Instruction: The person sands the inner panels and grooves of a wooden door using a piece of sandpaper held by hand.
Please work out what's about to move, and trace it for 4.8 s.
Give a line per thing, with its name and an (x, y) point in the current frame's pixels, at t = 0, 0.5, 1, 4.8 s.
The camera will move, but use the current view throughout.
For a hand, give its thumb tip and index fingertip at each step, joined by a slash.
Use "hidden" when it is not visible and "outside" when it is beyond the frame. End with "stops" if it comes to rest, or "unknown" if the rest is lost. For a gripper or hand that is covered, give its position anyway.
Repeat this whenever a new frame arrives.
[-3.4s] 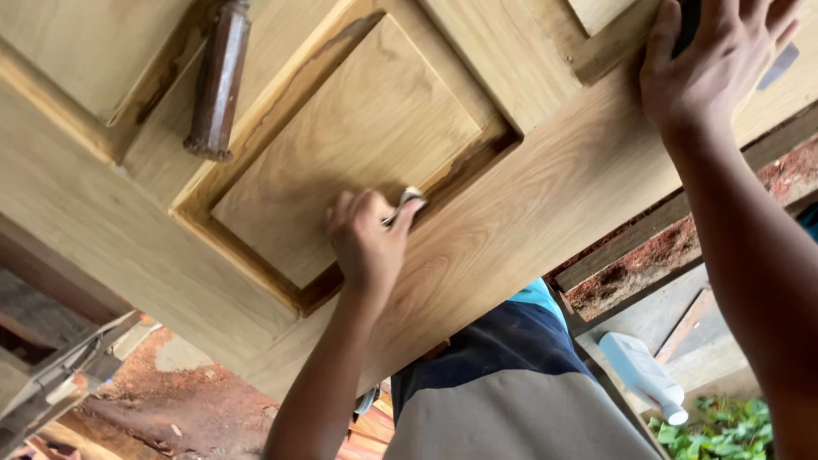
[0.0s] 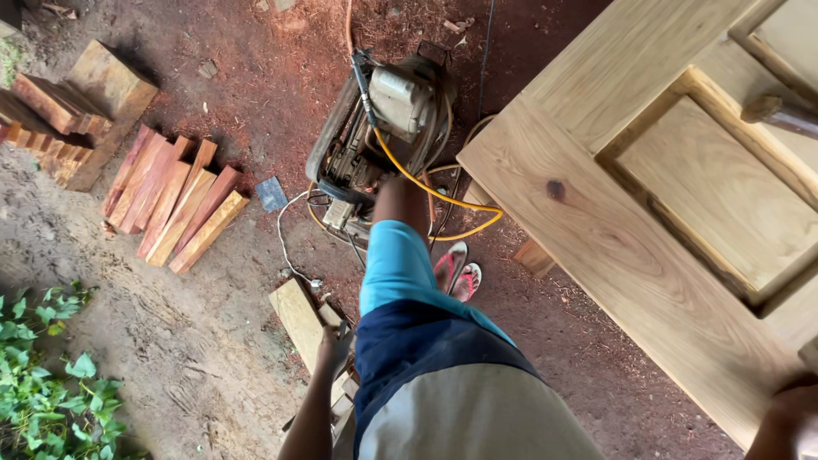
folded piece of brown sandpaper: (343, 335) (332, 322) (343, 263) hidden
left hand: (353, 325)/(340, 324) (334, 309)/(334, 308) (351, 267)/(344, 264) unknown

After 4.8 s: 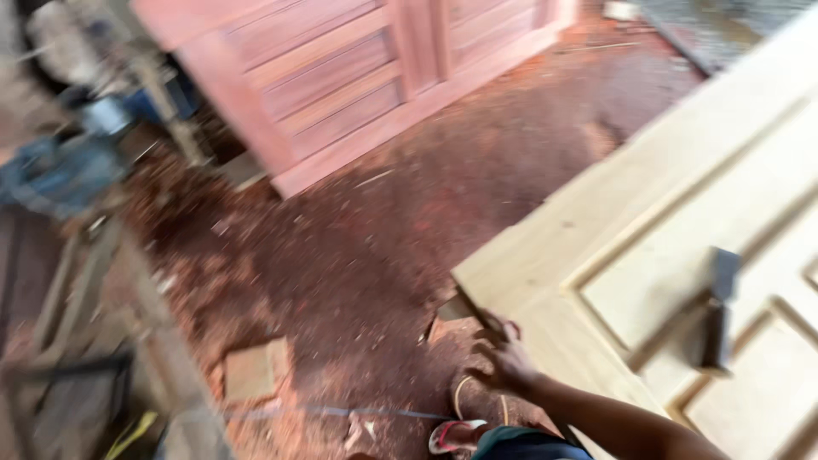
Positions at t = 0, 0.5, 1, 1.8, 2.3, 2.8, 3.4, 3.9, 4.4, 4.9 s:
folded piece of brown sandpaper: hidden hidden (476, 281) (718, 447) outside outside outside outside outside outside
right hand: (464, 369)/(474, 354) (480, 360)/(487, 346) (525, 346)/(524, 348) outside outside outside outside outside outside outside

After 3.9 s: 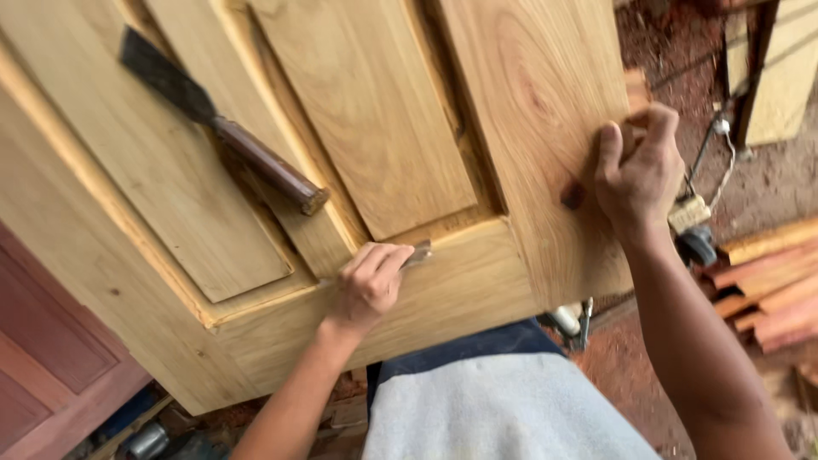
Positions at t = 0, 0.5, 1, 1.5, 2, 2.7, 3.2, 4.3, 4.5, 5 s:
folded piece of brown sandpaper: (415, 254) (438, 303) (424, 270) (492, 222) (423, 227) (317, 184) (261, 75) (235, 21) (299, 160) (254, 58)
wide chisel with a wooden handle: (221, 125) (221, 125) (221, 125) (223, 136) (117, 182) (114, 195) stops
left hand: (405, 255)/(410, 249) (449, 310)/(434, 301) (439, 269)/(424, 261) (291, 181)/(216, 157) (178, 228)/(105, 206) (226, 164)/(207, 145) (222, 160)/(206, 143) (215, 159)/(204, 142) (215, 159)/(204, 145) (227, 154)/(209, 139)
right hand: (613, 127)/(636, 119) (608, 125)/(633, 123) (431, 310)/(430, 250) (482, 241)/(492, 210) (421, 237)/(427, 221) (338, 211)/(313, 181) (293, 117)/(262, 69) (283, 55)/(235, 4) (328, 181)/(294, 154) (280, 82)/(246, 51)

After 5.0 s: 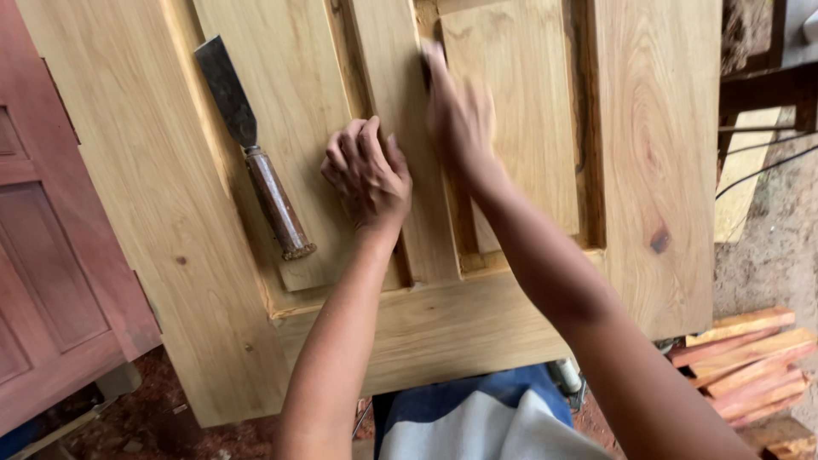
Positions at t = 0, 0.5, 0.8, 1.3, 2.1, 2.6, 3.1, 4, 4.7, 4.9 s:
folded piece of brown sandpaper: (428, 61) (426, 39) (424, 57) (427, 41) (433, 79) (424, 74) (468, 123) (545, 211) (568, 248) (721, 265)
left hand: (390, 138)/(377, 120) (389, 136)/(375, 119) (385, 138)/(371, 120) (385, 139)/(374, 122) (389, 138)/(375, 119) (384, 135)/(373, 119) (388, 140)/(379, 123) (385, 138)/(376, 122) (394, 140)/(384, 125) (462, 192)/(457, 173)
right hand: (439, 88)/(428, 53) (430, 59)/(424, 27) (436, 85)/(430, 45) (456, 66)/(439, 24) (446, 118)/(432, 82) (454, 99)/(428, 59) unknown

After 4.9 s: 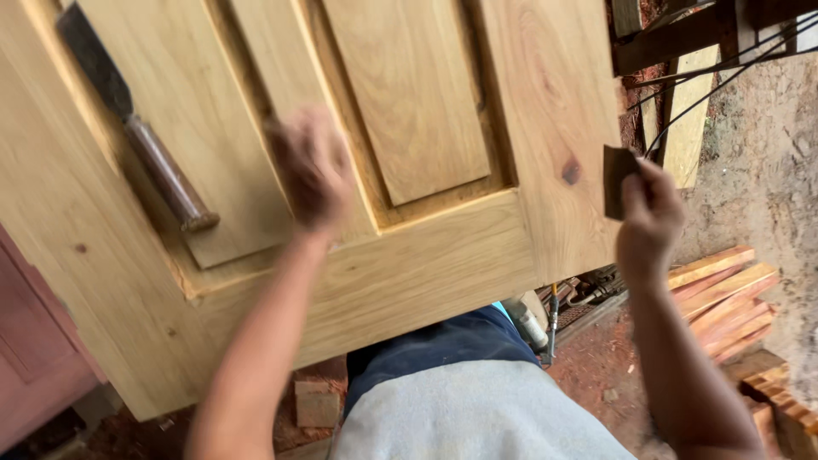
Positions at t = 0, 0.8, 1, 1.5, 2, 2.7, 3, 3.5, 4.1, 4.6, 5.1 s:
folded piece of brown sandpaper: (620, 180) (439, 195) (492, 175) (437, 197) (477, 181) (459, 177) (491, 180) (457, 191) (448, 201) (460, 185) (464, 214)
left hand: (341, 136)/(337, 118) (457, 201)/(431, 197) (497, 189)/(475, 182) (460, 194)/(436, 193) (472, 192)/(474, 171) (466, 184)/(460, 171) (490, 186)/(478, 182) (473, 194)/(456, 191) (468, 187)/(449, 192) (453, 224)/(442, 204) (460, 235)/(468, 189)
right hand: (617, 176)/(616, 162) (611, 133)/(606, 130) (606, 134)/(601, 143) (620, 129)/(608, 152) (614, 137)/(612, 166) (615, 135)/(611, 164) (617, 132)/(607, 149) (614, 135)/(608, 164) (614, 133)/(606, 166) (615, 129)/(606, 160) (620, 123)/(611, 153)

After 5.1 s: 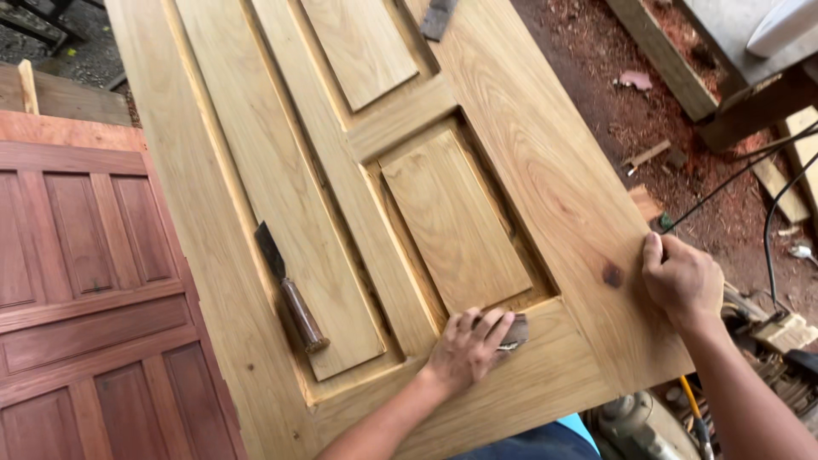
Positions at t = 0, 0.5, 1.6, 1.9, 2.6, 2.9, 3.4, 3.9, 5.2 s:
folded piece of brown sandpaper: (511, 332) (527, 310) (499, 314) (515, 311) (482, 339) (522, 340) (497, 215) (469, 162) (494, 219)
left hand: (510, 352)/(509, 311) (519, 328)/(526, 302) (509, 333)/(518, 309) (516, 331)/(524, 306) (487, 350)/(491, 331) (518, 340)/(513, 328) (411, 249)/(386, 235) (403, 249)/(385, 235) (401, 251)/(386, 236)
right hand: (654, 237)/(660, 263) (652, 243)/(653, 269) (651, 244)/(663, 264) (649, 241)/(661, 262) (640, 255)/(647, 249) (515, 342)/(501, 311) (500, 237)/(493, 214) (503, 200)/(477, 177) (492, 221)/(492, 203)

